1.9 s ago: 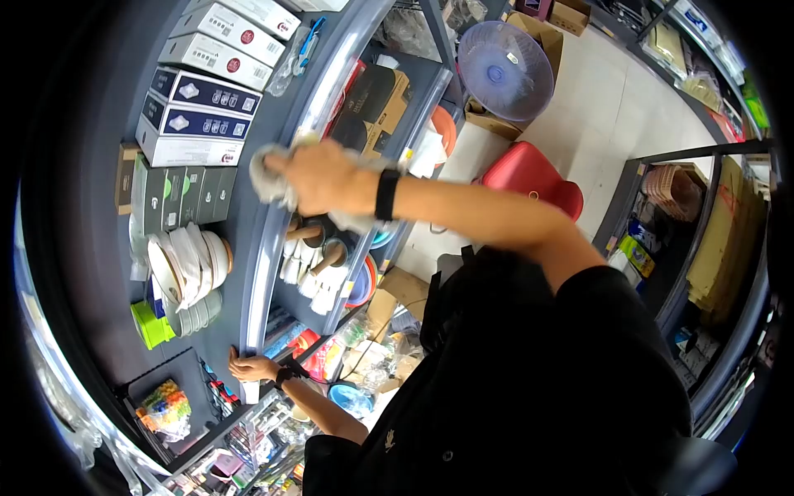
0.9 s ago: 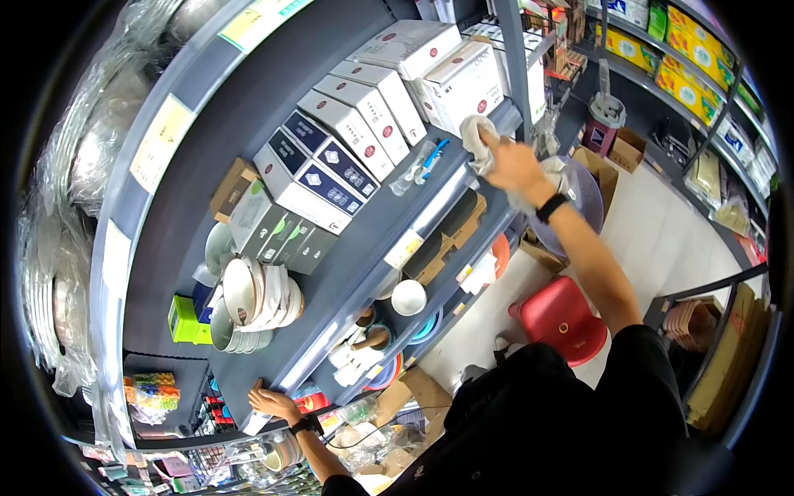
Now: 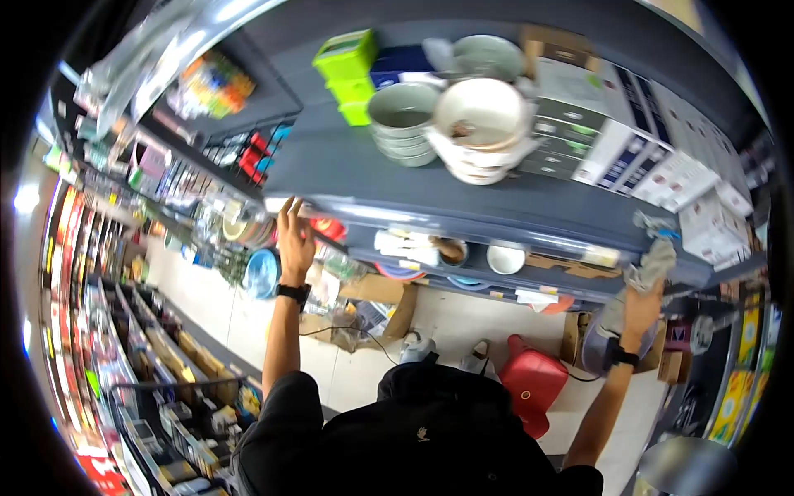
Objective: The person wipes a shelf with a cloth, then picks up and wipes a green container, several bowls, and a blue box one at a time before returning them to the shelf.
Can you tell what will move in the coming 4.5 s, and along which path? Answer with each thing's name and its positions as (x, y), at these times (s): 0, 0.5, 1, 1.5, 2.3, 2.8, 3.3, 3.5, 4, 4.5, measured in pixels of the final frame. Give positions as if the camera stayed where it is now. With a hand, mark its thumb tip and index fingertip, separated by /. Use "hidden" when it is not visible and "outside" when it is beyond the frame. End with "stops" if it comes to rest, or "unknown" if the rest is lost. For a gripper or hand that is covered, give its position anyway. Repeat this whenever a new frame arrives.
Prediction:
grey cloth: (650, 268) (374, 224) (287, 205) (315, 167) (329, 138) (305, 159) (319, 137) (307, 134) (341, 165) (348, 186)
left hand: (305, 217)/(301, 197) (287, 230)/(280, 207) (241, 251)/(231, 235) (225, 158)/(227, 157) (224, 160)/(223, 157) (225, 160)/(226, 159) (229, 160)/(229, 160) (229, 159)/(229, 160) (221, 159)/(224, 163) (305, 86)/(289, 77)
right hand: (635, 274)/(663, 267) (368, 240)/(376, 201) (281, 201)/(292, 174) (297, 168)/(306, 150) (300, 116)/(314, 109) (286, 156)/(299, 148) (291, 114)/(309, 110) (282, 121)/(299, 112) (317, 150)/(340, 142) (325, 157)/(341, 144)

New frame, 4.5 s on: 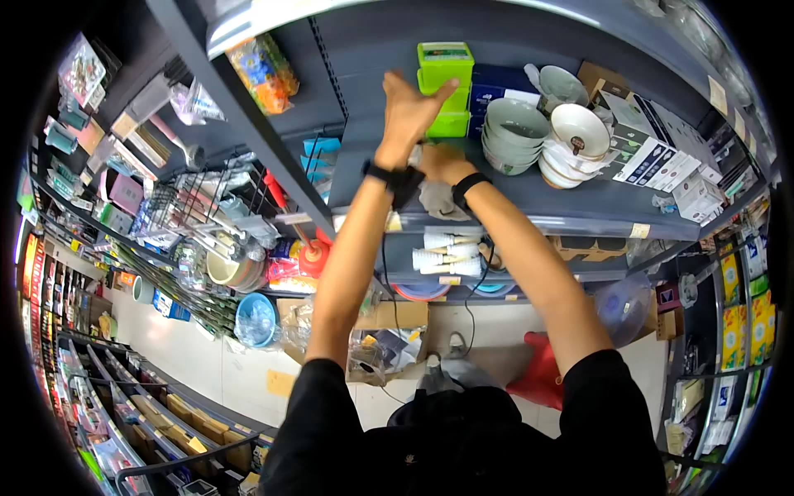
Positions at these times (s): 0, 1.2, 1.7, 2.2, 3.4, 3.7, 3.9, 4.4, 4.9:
grey cloth: (437, 196) (443, 211) (458, 312) (474, 343) (497, 290) (537, 251) (546, 223) (544, 288) (503, 160)
lime green lidded container: (445, 66) (395, 239) (390, 322) (409, 358) (456, 264) (526, 235) (547, 221) (571, 205) (407, 221)
left hand: (456, 82)/(405, 70) (391, 243)/(360, 196) (399, 339)/(359, 281) (379, 402)/(383, 301) (447, 299)/(435, 242) (509, 282)/(507, 199) (541, 238)/(507, 188) (563, 251)/(576, 194) (411, 235)/(359, 213)
right hand: (414, 165)/(421, 153) (439, 252)/(434, 205) (450, 307)/(434, 274) (478, 287)/(449, 276) (503, 270)/(491, 260) (540, 239)/(526, 225) (544, 241)/(540, 225) (533, 219)/(510, 222) (506, 166)/(489, 118)

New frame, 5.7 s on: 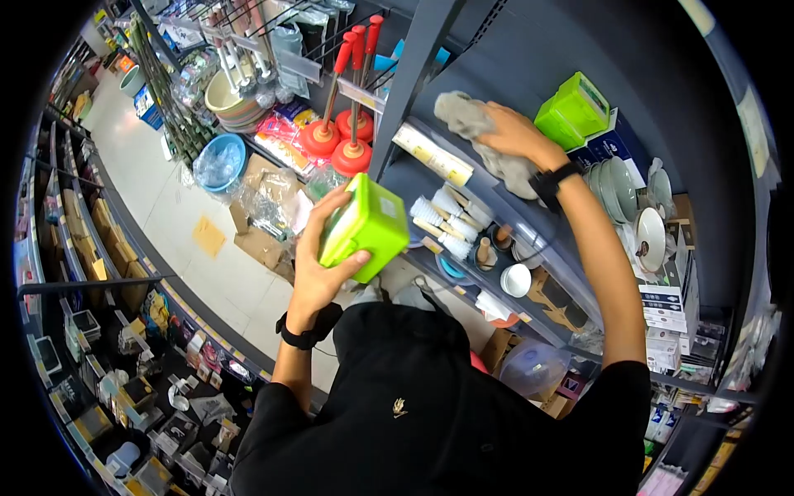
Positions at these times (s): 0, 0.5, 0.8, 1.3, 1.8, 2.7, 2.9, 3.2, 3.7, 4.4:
grey cloth: (481, 136) (528, 202) (596, 207) (593, 398) (580, 411) (614, 334) (583, 304) (579, 340) (592, 367) (610, 393)
lime green lidded container: (365, 227) (558, 159) (548, 116) (485, 97) (477, 85) stops
lime green lidded container: (581, 104) (581, 104) (582, 106) (585, 109) (587, 112) (581, 276) (558, 286) (570, 317) (570, 376) (618, 393)
left hand: (369, 251)/(349, 192) (551, 193)/(569, 123) (566, 113)/(567, 57) (479, 106)/(507, 79) (588, 130)/(591, 73) (571, 296)/(596, 207) (544, 315)/(595, 243) (557, 346)/(618, 300) (560, 391)/(597, 344) (626, 400)/(637, 361)
right hand: (479, 136)/(467, 105) (488, 126)/(486, 103) (587, 212)/(619, 191) (615, 421)/(623, 409) (594, 421)/(600, 417) (595, 351)/(624, 330) (569, 340)/(602, 297) (575, 382)/(587, 339) (578, 394)/(599, 364) (600, 396)/(616, 384)

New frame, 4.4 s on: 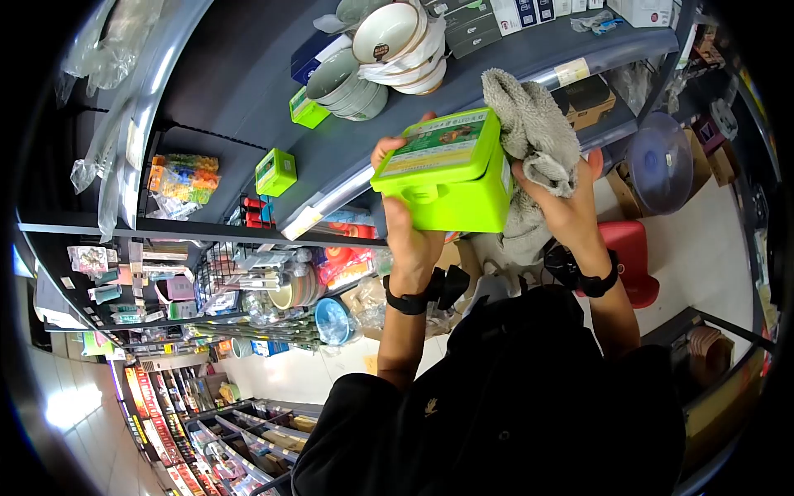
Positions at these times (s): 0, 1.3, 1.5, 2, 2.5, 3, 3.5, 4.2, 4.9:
grey cloth: (533, 149) (535, 222) (540, 221) (547, 228) (570, 208) (609, 195) (609, 198) (635, 216) (607, 196)
lime green lidded container: (447, 171) (485, 192) (488, 194) (504, 198) (532, 188) (558, 185) (548, 190) (545, 230) (535, 225)
left hand: (379, 197)/(401, 128) (470, 213)/(468, 162) (471, 219)/(475, 166) (467, 222)/(483, 165) (480, 199)/(487, 143) (499, 193)/(507, 120) (486, 201)/(479, 126) (490, 295)/(500, 157) (479, 289)/(508, 150)
right hand: (515, 175)/(519, 134) (547, 176)/(533, 139) (547, 176)/(539, 140) (521, 217)/(525, 159) (536, 200)/(536, 164) (555, 207)/(570, 156) (533, 231)/(575, 165) (513, 290)/(557, 227) (510, 281)/(544, 205)

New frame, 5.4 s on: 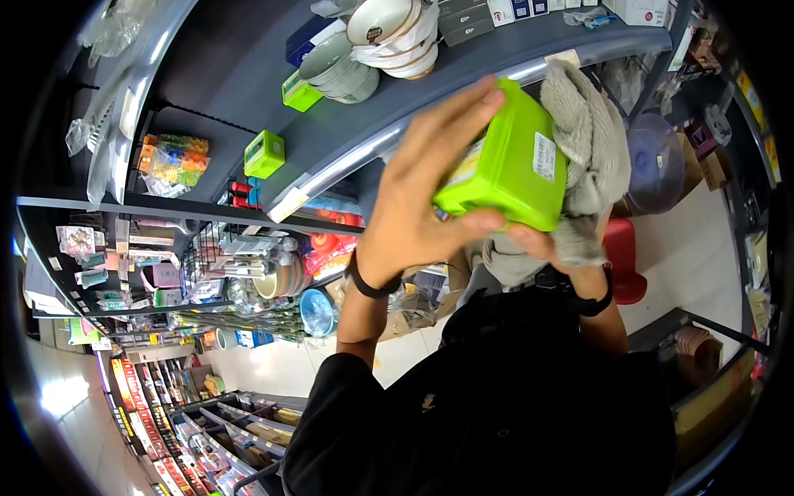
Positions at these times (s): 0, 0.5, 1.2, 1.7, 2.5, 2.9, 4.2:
grey cloth: (587, 155) (455, 210) (300, 187) (369, 162) (445, 165) (446, 173) (283, 157)
lime green lidded container: (506, 157) (413, 154) (275, 149) (248, 174) (243, 140) (235, 151) (235, 151)
lime green lidded container: (299, 92) (299, 92) (299, 92) (299, 92) (299, 92) (299, 92) (261, 188)
left hand: (514, 231)/(485, 89) (435, 212)/(383, 113) (247, 154)/(282, 129) (266, 202)/(235, 151) (251, 145)/(237, 120) (273, 110)/(244, 101) (292, 200)/(255, 160)
right hand: (511, 235)/(544, 136) (464, 234)/(447, 220) (303, 199)/(287, 182) (368, 147)/(360, 133) (450, 160)/(452, 134) (442, 170)/(462, 137) (269, 150)/(277, 138)

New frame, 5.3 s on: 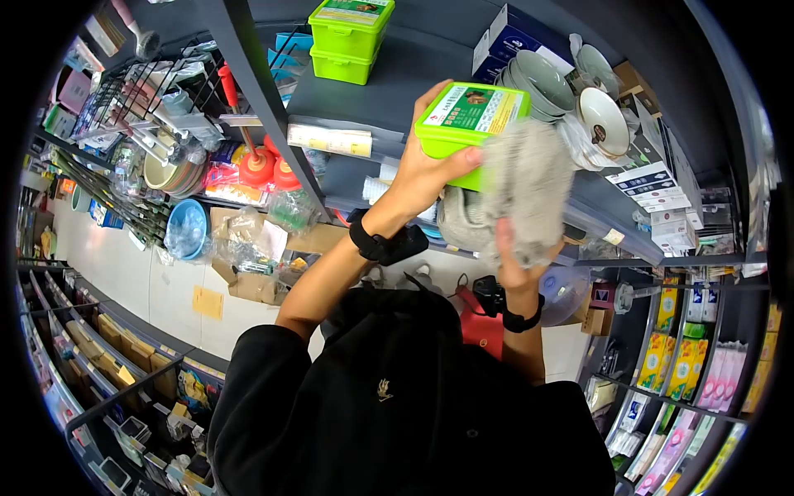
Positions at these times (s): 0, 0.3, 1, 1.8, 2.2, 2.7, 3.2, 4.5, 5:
grey cloth: (521, 192) (539, 197) (537, 202) (476, 245) (514, 191) (509, 230) (494, 231) (513, 260) (514, 249)
lime green lidded container: (351, 27) (351, 27) (351, 27) (351, 27) (351, 27) (351, 27) (351, 27) (351, 27) (399, 27)
lime green lidded container: (469, 130) (487, 137) (493, 147) (495, 169) (473, 149) (477, 143) (494, 127) (448, 70) (448, 70)
left hand: (485, 155)/(449, 82) (484, 184)/(430, 75) (504, 190)/(461, 116) (487, 198)/(478, 87) (491, 152)/(442, 107) (478, 139)/(438, 100) (480, 112)/(440, 89) (450, 86)/(422, 38) (417, 18)/outside
right hand: (500, 224)/(536, 187) (524, 209)/(544, 179) (504, 226)/(539, 197) (540, 186)/(513, 166) (478, 220)/(508, 181) (506, 251)/(522, 210) (504, 239)/(524, 200) (514, 261)/(528, 239) (516, 253)/(532, 221)

